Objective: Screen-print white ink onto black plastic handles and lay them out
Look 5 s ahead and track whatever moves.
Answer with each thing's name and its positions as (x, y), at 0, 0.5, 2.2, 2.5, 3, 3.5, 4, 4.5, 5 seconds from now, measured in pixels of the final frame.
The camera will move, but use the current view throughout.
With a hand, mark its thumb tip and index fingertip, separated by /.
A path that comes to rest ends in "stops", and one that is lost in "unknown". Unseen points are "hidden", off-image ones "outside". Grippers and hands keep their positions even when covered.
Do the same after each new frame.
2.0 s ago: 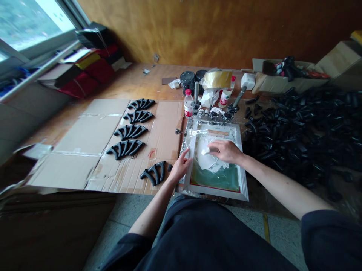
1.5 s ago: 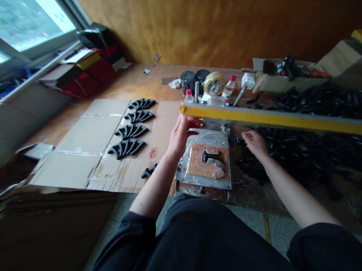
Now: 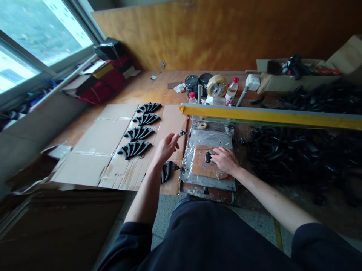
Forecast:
aluminium screen-printing frame: (269, 116) (223, 161) (267, 114) (213, 113) stops
bunch of black plastic handles: (168, 170) (168, 170) (168, 170) (168, 170) (145, 175) (141, 170) (141, 169) (129, 165) (131, 166)
black plastic handle: (149, 177) (148, 177) (148, 177) (148, 177) (140, 181) (134, 172) (132, 170) (118, 164) (121, 167)
black plastic handle: (212, 157) hidden (216, 157) (216, 156) (137, 187) (131, 175) (128, 173) (112, 167) (116, 168)
left hand: (178, 135)/(181, 139) (192, 151)/(195, 149) (186, 114)/(198, 116) (201, 144)/(208, 150) (147, 180)/(155, 182) unknown
right hand: (211, 160)/(208, 156) (248, 137)/(246, 136) (234, 144)/(236, 146) (218, 158)/(220, 159) (166, 173)/(167, 169) (157, 180)/(161, 174) (162, 173)/(160, 170) (218, 150)/(215, 148) (253, 145)/(249, 141)

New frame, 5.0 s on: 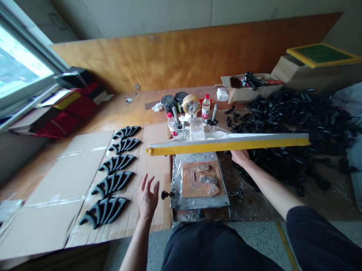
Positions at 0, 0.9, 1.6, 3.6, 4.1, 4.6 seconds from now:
aluminium screen-printing frame: (227, 142) (212, 175) (207, 173) (232, 134) (240, 132) (213, 173)
ink-covered squeegee: (197, 129) (197, 129) (206, 180) (197, 125) stops
black plastic handle: hidden hidden hidden (161, 179) (158, 186) (158, 186)
left hand: (157, 184)/(154, 178) (175, 170)/(180, 167) (184, 181)/(180, 170) (166, 179)/(165, 184) (163, 142)/(171, 147) (175, 173)/(181, 171)
right hand: (234, 153)/(230, 150) (226, 152)/(226, 150) (208, 179)/(207, 183) (239, 164)/(233, 164) (198, 177)/(195, 174) (228, 159)/(228, 160)

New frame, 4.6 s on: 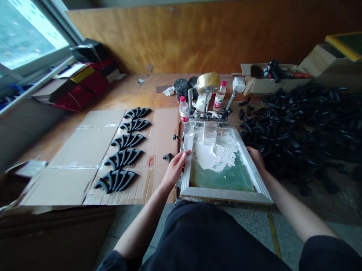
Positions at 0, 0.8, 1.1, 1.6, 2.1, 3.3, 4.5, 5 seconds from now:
aluminium screen-printing frame: (219, 161) (214, 161) (214, 161) (216, 161) (262, 119) (252, 125) (256, 124) (220, 162)
ink-covered squeegee: (209, 135) (207, 148) (213, 168) (207, 152) (212, 109) stops
black plastic handle: hidden hidden hidden hidden (210, 160) (167, 162) (162, 159) (162, 159)
black plastic handle: hidden hidden hidden hidden hidden (230, 151) (208, 160) hidden
left hand: (187, 153)/(191, 153) (190, 164)/(188, 155) (190, 163)/(188, 156) (191, 163)/(188, 155) (176, 123)/(188, 124) (174, 147)/(173, 152) (183, 120)/(192, 135) (187, 154)/(190, 151)
right hand: (238, 149)/(237, 150) (210, 152)/(208, 151) (218, 168)/(212, 169) (210, 156)/(205, 151) (231, 144)/(231, 148) (235, 152)/(234, 151) (209, 161)/(204, 158) (242, 139)/(240, 136)

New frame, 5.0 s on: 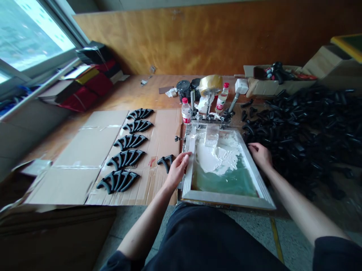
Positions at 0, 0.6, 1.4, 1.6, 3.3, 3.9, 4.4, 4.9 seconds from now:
aluminium screen-printing frame: (222, 164) (217, 163) (225, 161) (265, 127) (222, 163) (217, 162) (217, 163) (248, 141)
ink-covered squeegee: (212, 136) (215, 172) (214, 134) (214, 134) (214, 134) (214, 173) (210, 159) (218, 116)
left hand: (189, 156)/(192, 154) (192, 165)/(190, 159) (185, 149)/(192, 150) (182, 124)/(192, 125) (188, 156)/(192, 154) (192, 166)/(190, 160) (192, 166)/(190, 159) (181, 129)/(192, 130)
right hand: (245, 142)/(243, 139) (220, 169)/(215, 173) (236, 125)/(235, 119) (234, 146)/(234, 147) (247, 145)/(242, 141) (219, 170)/(214, 172) (212, 162)/(207, 157) (238, 143)/(238, 145)

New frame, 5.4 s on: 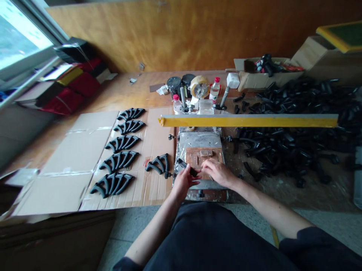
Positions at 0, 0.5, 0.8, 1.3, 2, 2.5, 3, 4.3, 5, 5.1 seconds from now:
aluminium screen-printing frame: (247, 121) (247, 121) (247, 121) (214, 160) (212, 158) (213, 159) (255, 122) (217, 115) stops
ink-covered squeegee: (206, 108) (206, 108) (206, 108) (206, 108) (207, 168) (201, 150) (205, 107) stops
black plastic handle: (167, 164) (167, 164) (167, 164) (167, 164) (167, 164) (167, 164) (167, 164) (167, 164) (154, 162) (153, 160)
black plastic handle: (161, 163) (161, 163) (161, 163) (161, 163) (161, 163) (161, 163) (161, 163) (161, 163) (145, 164) (144, 162)
black plastic handle: (154, 167) (154, 167) (154, 167) (154, 167) (154, 167) (154, 167) (154, 167) (154, 167) (141, 166) (140, 164)
black plastic handle: (188, 168) (151, 168) (150, 170) (148, 173) (148, 173) (148, 173) (148, 173) (148, 173) (137, 171) (136, 170)
black plastic handle: hidden (244, 156) (206, 160) hidden hidden hidden (205, 159) (146, 178) (142, 178) (141, 176)
left hand: (188, 165)/(193, 170) (158, 169)/(159, 179) (169, 134)/(173, 139) (184, 160)/(184, 154) (187, 165)/(185, 158) (187, 164)/(183, 156) (170, 123)/(183, 124) (160, 174)/(155, 174) (165, 167)/(159, 164) (163, 169)/(159, 164)
right hand: (208, 166)/(208, 166) (237, 160)/(238, 152) (206, 158)/(213, 158) (238, 137)/(237, 136) (215, 166)/(210, 169) (205, 155)/(200, 149) unknown

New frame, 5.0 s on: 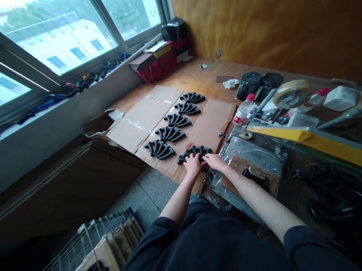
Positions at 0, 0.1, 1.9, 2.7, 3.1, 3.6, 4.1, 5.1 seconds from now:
aluminium screen-printing frame: (311, 141) (311, 141) (311, 141) (273, 190) (267, 187) (266, 187) (265, 185) (259, 182)
ink-covered squeegee: (301, 120) (301, 120) (301, 120) (301, 120) (279, 160) (274, 167) (274, 163) (269, 192)
black plastic handle: (206, 154) (205, 152) (222, 105) stops
black plastic handle: (200, 152) (199, 151) (218, 103) stops
black plastic handle: (195, 151) (193, 149) (213, 102) stops
black plastic handle: (189, 154) (187, 151) (209, 102) stops
black plastic handle: (182, 158) (182, 156) (204, 102) stops
left hand: (205, 160)/(200, 154) (202, 161)/(199, 154) (242, 118)/(242, 116) (242, 171)/(234, 158) (235, 171)/(231, 163) (234, 170)/(231, 163) (234, 170)/(231, 163) (231, 171)/(229, 164)
right hand: (204, 157)/(204, 160) (199, 156)/(201, 159) (201, 157)/(202, 155) (318, 168)/(327, 154) (276, 165)/(277, 161) (270, 172)/(274, 172) (270, 165)/(273, 164) (268, 189)/(261, 190)

